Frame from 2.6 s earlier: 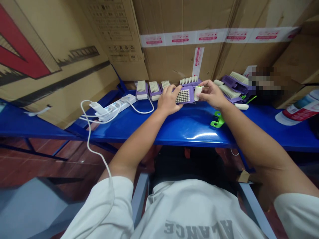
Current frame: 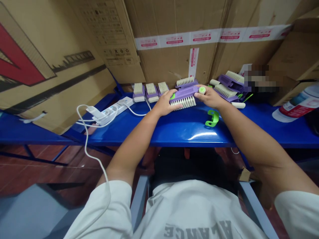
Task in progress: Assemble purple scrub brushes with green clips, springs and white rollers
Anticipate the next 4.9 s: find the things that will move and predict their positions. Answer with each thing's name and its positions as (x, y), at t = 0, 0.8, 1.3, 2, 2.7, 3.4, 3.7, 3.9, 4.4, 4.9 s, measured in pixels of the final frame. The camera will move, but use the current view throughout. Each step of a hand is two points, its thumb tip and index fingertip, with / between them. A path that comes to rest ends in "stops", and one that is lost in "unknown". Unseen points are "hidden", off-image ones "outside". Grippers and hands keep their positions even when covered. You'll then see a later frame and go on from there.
left hand: (181, 106)/(177, 92) (177, 109)/(179, 93) (177, 106)/(180, 93) (176, 105)/(179, 92) (181, 106)/(181, 94) (183, 106)/(182, 95) (182, 105)/(182, 95) (182, 106)/(182, 95) (183, 107)/(184, 97) (181, 104)/(181, 94)
right hand: (191, 96)/(190, 93) (191, 104)/(187, 96) (191, 97)/(186, 96) (190, 98)/(184, 94) (188, 102)/(184, 96) (188, 104)/(182, 96) (188, 101)/(183, 95) (192, 93)/(184, 96) (194, 89)/(185, 97) (196, 87)/(187, 95)

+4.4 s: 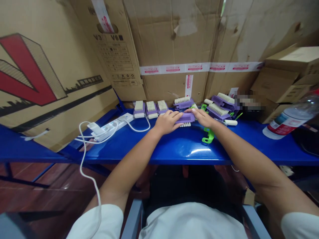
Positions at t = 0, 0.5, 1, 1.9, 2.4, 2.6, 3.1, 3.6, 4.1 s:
right hand: (190, 108)/(183, 114) (192, 106)/(185, 113) (189, 109)/(184, 113) (189, 108)/(184, 112) (188, 107)/(185, 113) (190, 106)/(184, 113) (192, 106)/(185, 114) (192, 109)/(185, 114) (186, 116)/(181, 114)

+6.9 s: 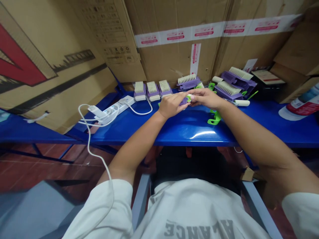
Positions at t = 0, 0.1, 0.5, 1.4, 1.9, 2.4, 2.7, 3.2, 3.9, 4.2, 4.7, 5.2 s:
purple scrub brush with white bristles: (183, 101) (183, 101) (183, 101) (169, 95) (170, 95) (173, 95) (174, 95) (178, 95) (179, 96) (179, 97) (181, 98) (182, 100)
clear plastic cover: hidden hidden hidden hidden hidden (193, 104) (196, 94) (205, 86) (208, 81) (206, 79) (204, 78) (198, 83)
left hand: (187, 102)/(188, 94) (187, 103)/(188, 94) (187, 103)/(188, 94) (168, 81)/(165, 91) (168, 81)/(166, 91) (172, 83)/(169, 93) (172, 83)/(168, 93) (178, 87)/(173, 95) (179, 89)/(175, 95) (179, 90)/(176, 95) (182, 92)/(180, 95) (183, 93)/(182, 95)
right hand: (189, 97)/(183, 95) (188, 98)/(183, 96) (187, 98)/(184, 97) (190, 100)/(188, 90) (191, 106)/(187, 97) (194, 107)/(189, 95) (198, 98)/(192, 88) (199, 81)/(200, 77) (202, 82)/(206, 76) (201, 79)/(204, 76) (199, 83)/(201, 78) (193, 89)/(194, 85)

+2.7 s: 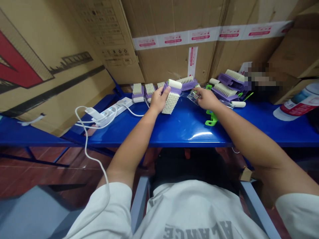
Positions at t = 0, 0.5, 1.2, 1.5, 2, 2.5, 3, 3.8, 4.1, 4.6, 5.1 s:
purple scrub brush with white bristles: (171, 97) (176, 97) (177, 98) (177, 99) (179, 100) stops
clear plastic cover: (193, 96) (202, 88) (205, 83) (203, 82) (201, 81) (195, 86) (194, 89) (194, 89) (194, 89) (193, 91) (192, 91)
left hand: (170, 86)/(166, 95) (176, 89)/(171, 97) (176, 91)/(173, 97) (177, 92)/(174, 97) (179, 94)/(178, 97) (180, 95)/(179, 97) stops
right hand: (196, 100)/(190, 90) (196, 84)/(197, 80) (199, 84)/(203, 79) (198, 81)/(201, 79) (196, 85)/(198, 81) (190, 91)/(191, 88) (189, 93)/(189, 90) (188, 94)/(188, 91) stops

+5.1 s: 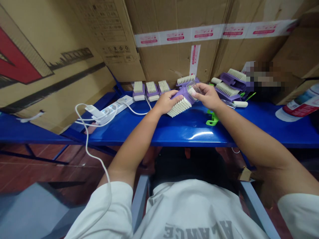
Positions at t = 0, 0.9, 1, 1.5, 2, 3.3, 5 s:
right hand: (190, 95)/(189, 92) (188, 96)/(189, 94) (189, 97)/(189, 94) (187, 98)/(189, 95) (187, 98)/(188, 95) (187, 98)/(189, 93) (188, 78)/(186, 84)

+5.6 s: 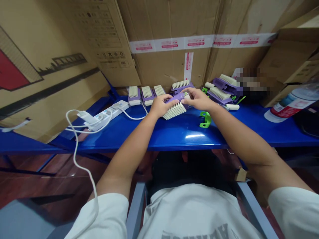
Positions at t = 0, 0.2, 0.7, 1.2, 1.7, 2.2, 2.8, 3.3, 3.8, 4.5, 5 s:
purple scrub brush with white bristles: (175, 106) (178, 103) (178, 88) (179, 94) (149, 84) (134, 88) stops
clear plastic cover: (186, 97) (189, 96) (194, 91) (194, 91) (161, 80) hidden hidden hidden hidden hidden hidden
left hand: (179, 100)/(175, 101) (173, 96)/(171, 97) (180, 105)/(175, 97) (179, 108)/(168, 86) (149, 92)/(138, 83) (140, 94)/(124, 92) (143, 96)/(124, 89) (145, 95)/(130, 82) (174, 100)/(173, 90) (174, 97)/(175, 83) (175, 97)/(175, 78)
right hand: (178, 102)/(179, 96) (180, 99)/(184, 94) (189, 83)/(187, 85) (188, 84)/(188, 89) (187, 90)/(188, 91) (185, 92)/(186, 92) (202, 79)/(205, 77) (197, 98)/(195, 89) (192, 100)/(193, 92) (194, 97)/(192, 90) (194, 98)/(193, 91)

